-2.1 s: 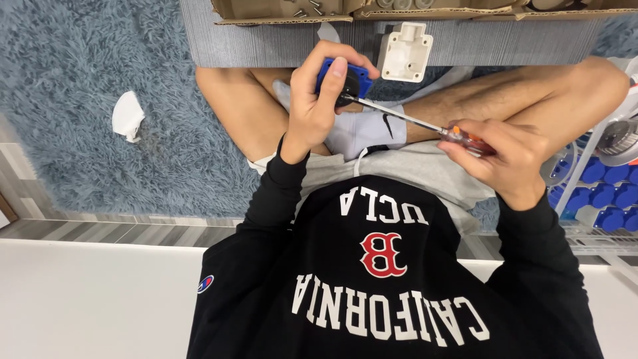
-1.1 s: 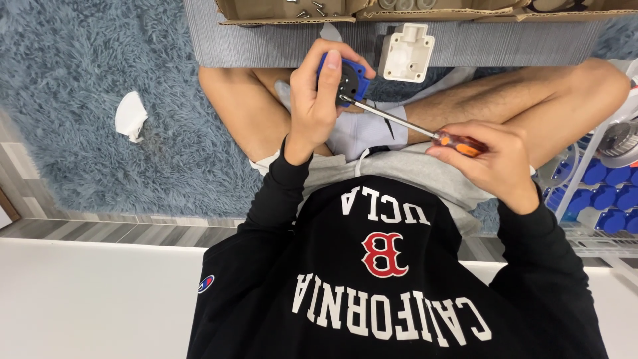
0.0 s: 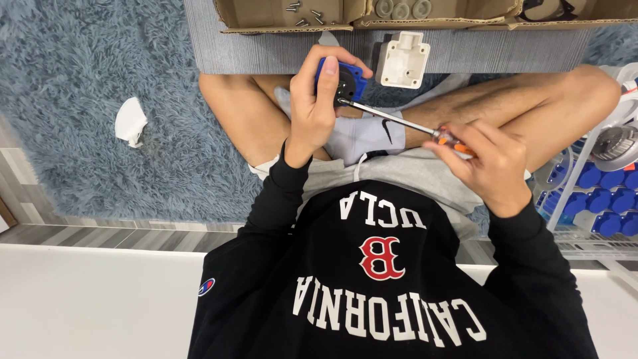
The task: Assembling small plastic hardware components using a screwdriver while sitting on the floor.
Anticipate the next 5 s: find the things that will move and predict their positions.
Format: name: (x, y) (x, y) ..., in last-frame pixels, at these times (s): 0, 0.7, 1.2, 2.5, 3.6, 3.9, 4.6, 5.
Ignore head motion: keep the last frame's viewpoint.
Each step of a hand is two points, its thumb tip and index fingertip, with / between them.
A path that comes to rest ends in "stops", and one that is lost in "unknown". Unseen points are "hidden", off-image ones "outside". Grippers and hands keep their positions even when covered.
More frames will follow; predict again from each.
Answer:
blue socket with hinged lid and black back: (344, 83) (347, 85) (346, 87) (339, 85) (394, 110) (397, 114) (406, 119) (399, 120)
orange-handled screwdriver: (423, 130) (424, 131) (423, 136) (402, 104) (437, 76) stops
left hand: (334, 62)/(354, 63) (332, 65)/(355, 64) (332, 66)/(354, 65) (355, 110)/(340, 60) (379, 99)/(406, 80) (385, 100)/(408, 84) (389, 99)/(410, 117) (384, 98)/(406, 105)
right hand: (428, 141)/(449, 125) (430, 139)/(451, 124) (428, 152)/(439, 133) (407, 115)/(401, 100) (378, 130)/(403, 96) (382, 132)/(410, 89) (462, 97)/(440, 102) (394, 155)/(419, 96)

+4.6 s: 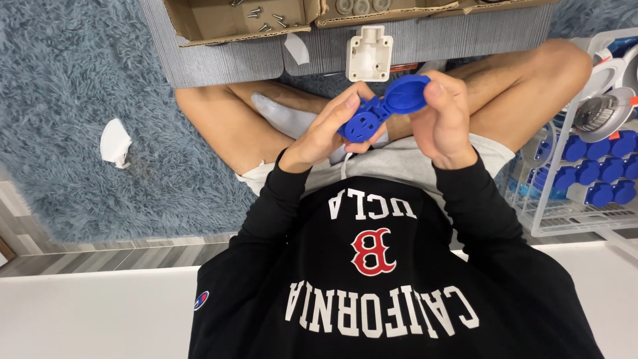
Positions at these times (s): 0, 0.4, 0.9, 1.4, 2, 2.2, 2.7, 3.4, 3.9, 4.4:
blue socket with hinged lid and black back: (377, 113) (368, 115) (366, 109) (371, 109) (377, 106) (377, 104) (377, 104) (374, 106) (377, 99) (367, 105)
left hand: (354, 95)/(379, 110) (350, 95)/(374, 99) (366, 130)/(374, 84) (379, 133)/(368, 78) (374, 129)/(369, 90) (374, 133)/(366, 83) (372, 128)/(363, 83) (364, 117)/(367, 76) (370, 128)/(359, 77) (374, 125)/(363, 82)
right hand: (431, 85)/(411, 92) (368, 150)/(386, 88) (354, 140)/(385, 85) (397, 113)/(396, 82) (410, 103)/(400, 78) (407, 106)/(404, 84) (405, 112)/(407, 81) (392, 118)/(401, 92) (401, 107)/(405, 75) (389, 116)/(396, 81)

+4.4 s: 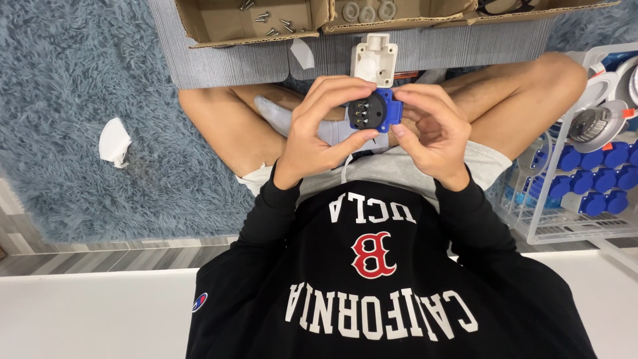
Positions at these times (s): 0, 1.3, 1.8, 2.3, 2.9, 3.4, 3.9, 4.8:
blue socket with hinged lid and black back: (373, 111) (336, 51) hidden hidden hidden hidden hidden hidden
white plastic housing: (376, 61) (376, 61) (376, 61) (373, 90) (383, 113) (380, 115) (379, 114) (372, 111)
left hand: (380, 130)/(372, 88) (342, 81)/(327, 22) unknown
right hand: (394, 122)/(402, 89) (378, 118)/(397, 84) (369, 104)/(373, 77) (378, 114)/(384, 107) (404, 142)/(405, 70) (380, 151)/(394, 97) (382, 135)/(403, 77) (362, 132)/(399, 90)

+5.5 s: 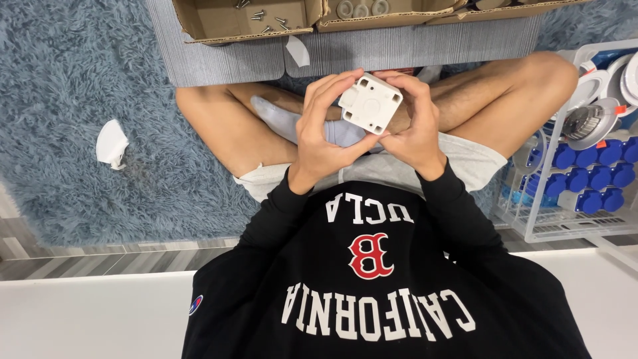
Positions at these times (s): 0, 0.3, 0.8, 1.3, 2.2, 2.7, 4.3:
white plastic housing: (370, 103) (373, 100) (364, 120) (368, 125) (369, 114) (369, 114) (368, 121)
left hand: (387, 125)/(355, 75) (379, 131)/(354, 73) (379, 143)/(362, 82) (380, 147)/(366, 89) (381, 144)/(360, 78) (382, 145)/(361, 79) (365, 134)/(357, 76)
right hand: (357, 120)/(390, 81) (379, 123)/(399, 83) (381, 130)/(409, 85) (371, 154)/(396, 100) (376, 141)/(396, 90) (376, 143)/(397, 89) (381, 150)/(393, 83)

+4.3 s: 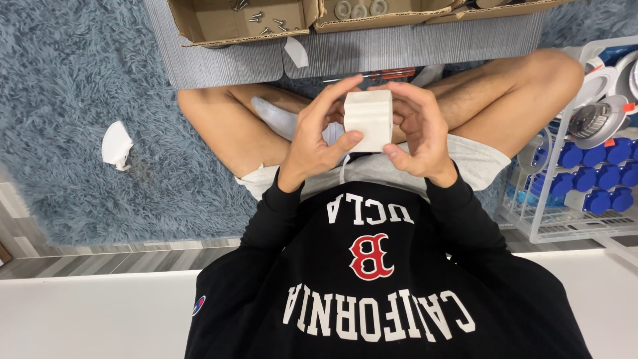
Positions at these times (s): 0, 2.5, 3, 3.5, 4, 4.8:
assembled white socket box with blue lid: (619, 199) (619, 199) (619, 199) (614, 209) (609, 217) (407, 88)
left hand: (365, 133)/(357, 75) (378, 132)/(382, 111) (383, 135)/(384, 116) (381, 136)/(380, 122) (383, 133)/(384, 117) (396, 106)/(409, 67)

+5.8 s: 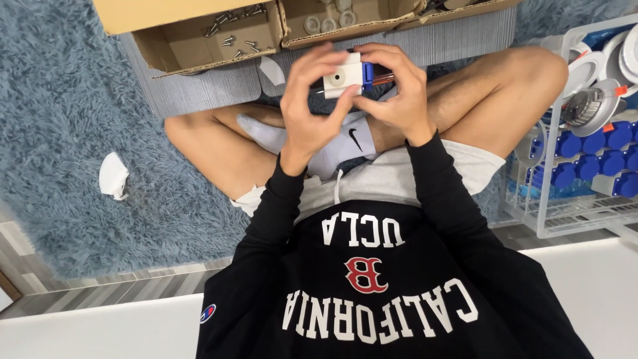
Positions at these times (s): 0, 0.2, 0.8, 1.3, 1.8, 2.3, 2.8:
left hand: (355, 87)/(335, 70) (340, 89)/(337, 71) (339, 89)/(340, 68) (342, 92)/(343, 61) (355, 90)/(337, 60) (354, 81)/(335, 65) (347, 45)/(332, 43)

